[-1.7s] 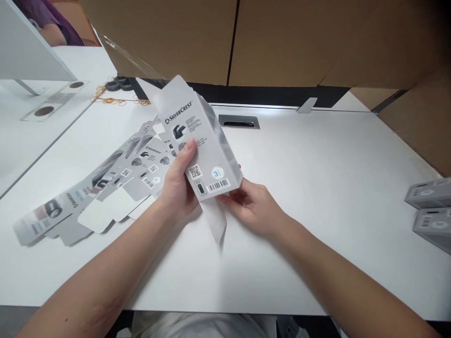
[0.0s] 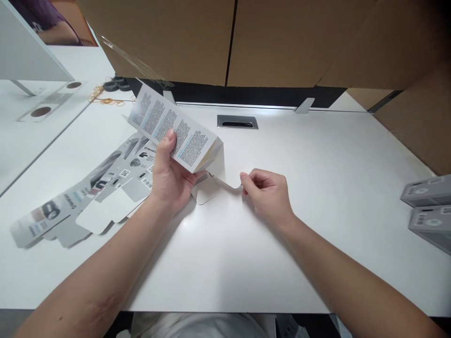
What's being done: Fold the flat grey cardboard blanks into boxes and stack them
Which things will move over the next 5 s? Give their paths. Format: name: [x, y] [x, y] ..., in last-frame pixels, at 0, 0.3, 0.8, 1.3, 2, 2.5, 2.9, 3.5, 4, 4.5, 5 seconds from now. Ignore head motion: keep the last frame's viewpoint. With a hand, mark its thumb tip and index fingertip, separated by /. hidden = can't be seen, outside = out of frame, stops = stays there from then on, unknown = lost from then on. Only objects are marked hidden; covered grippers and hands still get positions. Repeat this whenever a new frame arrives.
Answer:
grey SilverCrest cardboard box: [176, 131] [180, 133] [181, 134] [185, 138] [186, 143] [199, 145] [207, 146] [209, 148] [207, 147] [208, 144] [206, 142]
left hand: [183, 124]/[190, 129] [185, 125]/[193, 119] [177, 119]/[194, 125] [185, 125]/[199, 132] [178, 126]/[196, 130] [206, 136]/[217, 143] [224, 147]/[229, 152] [229, 154]/[231, 156] [227, 152]/[226, 146] [223, 150]/[221, 147] [219, 151]/[223, 150]
right hand: [238, 175]/[248, 195] [242, 177]/[254, 194] [239, 175]/[245, 194] [237, 177]/[245, 203] [225, 188]/[232, 164] [226, 188]/[245, 146] [231, 185]/[250, 145] [235, 185]/[252, 143] [226, 189]/[250, 144] [237, 178]/[245, 185] [242, 174]/[248, 179]

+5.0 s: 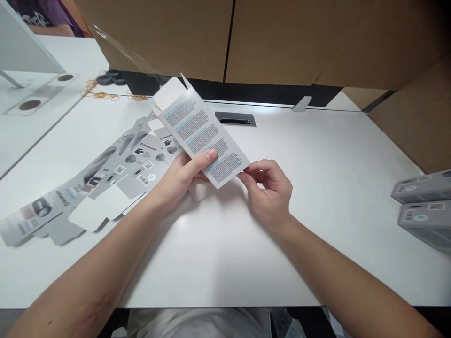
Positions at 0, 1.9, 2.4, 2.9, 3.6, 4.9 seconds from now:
grey SilverCrest cardboard box: [173, 148] [173, 148] [173, 148] [173, 148] [205, 161] [213, 169]
left hand: [216, 147]/[220, 147] [224, 198]/[223, 179] [225, 193]/[222, 179] [216, 176]/[221, 169] [205, 174]/[185, 140] [231, 156]/[214, 145]

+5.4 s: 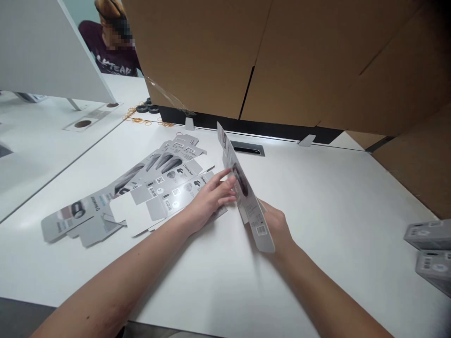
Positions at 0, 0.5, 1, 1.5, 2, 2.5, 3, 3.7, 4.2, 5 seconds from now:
grey SilverCrest cardboard box: [243, 188] [221, 194] [209, 185] [214, 173] [231, 185] [219, 183] [219, 178] [210, 172] [213, 170] [224, 174]
left hand: [238, 173]/[232, 169] [213, 170]/[238, 183] [205, 164]/[229, 173] [223, 165]/[216, 165] [241, 180]/[231, 184] [217, 158]/[213, 163] [230, 171]/[222, 170] [212, 162]/[215, 167] [217, 164]/[220, 168] [233, 178]/[227, 174]

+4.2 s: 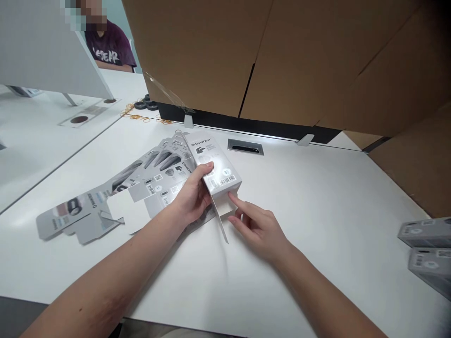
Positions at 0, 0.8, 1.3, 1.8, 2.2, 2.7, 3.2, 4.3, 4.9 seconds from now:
grey SilverCrest cardboard box: [213, 167] [223, 172] [213, 167] [227, 177] [231, 180] [227, 177] [210, 165] [201, 158] [207, 161]
left hand: [216, 162]/[219, 166] [232, 176]/[226, 172] [213, 162]/[227, 165] [229, 178]/[245, 181] [233, 182]/[247, 188] [236, 174]/[237, 175] [223, 162]/[217, 161] [204, 155]/[207, 155] [212, 160]/[215, 159]
right hand: [232, 217]/[225, 195] [231, 217]/[228, 217] [235, 211]/[236, 220] [238, 210]/[238, 222] [242, 209]/[251, 230] [241, 210]/[249, 224] [242, 205]/[236, 205] [250, 193]/[260, 199] [254, 199]/[264, 214]

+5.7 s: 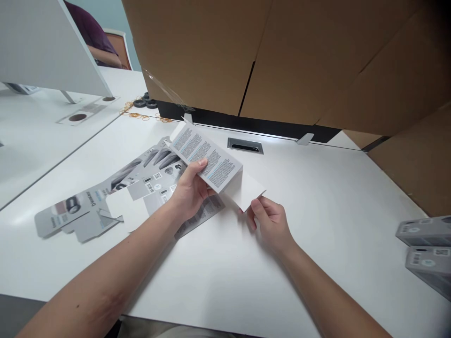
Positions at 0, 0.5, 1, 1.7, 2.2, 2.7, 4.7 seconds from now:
grey SilverCrest cardboard box: [207, 160] [209, 161] [202, 161] [225, 172] [228, 173] [227, 172] hidden
left hand: [209, 156]/[213, 158] [212, 157]/[216, 159] [198, 150]/[206, 154] [231, 169]/[233, 171] [234, 172]/[231, 169] [232, 171]/[232, 172] [230, 225]/[237, 201]
right hand: [251, 197]/[252, 220] [249, 194]/[253, 226] [234, 209]/[251, 173] [238, 209]/[258, 177] [239, 205]/[263, 175] [249, 201]/[260, 181] unknown

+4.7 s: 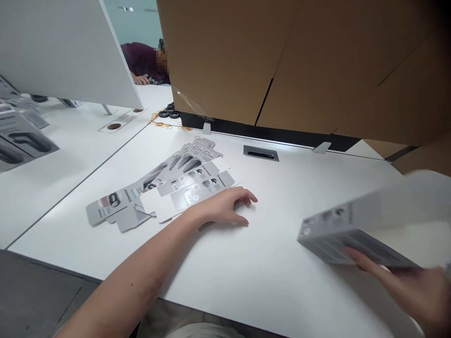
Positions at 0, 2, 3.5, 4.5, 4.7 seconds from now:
grey SilverCrest cardboard box: [197, 194] [209, 200] [244, 181] [225, 181] [224, 180]
left hand: [249, 226]/[255, 205] [249, 209]/[244, 182] [229, 160]/[238, 165] [219, 153]/[235, 165] [216, 152]/[232, 164]

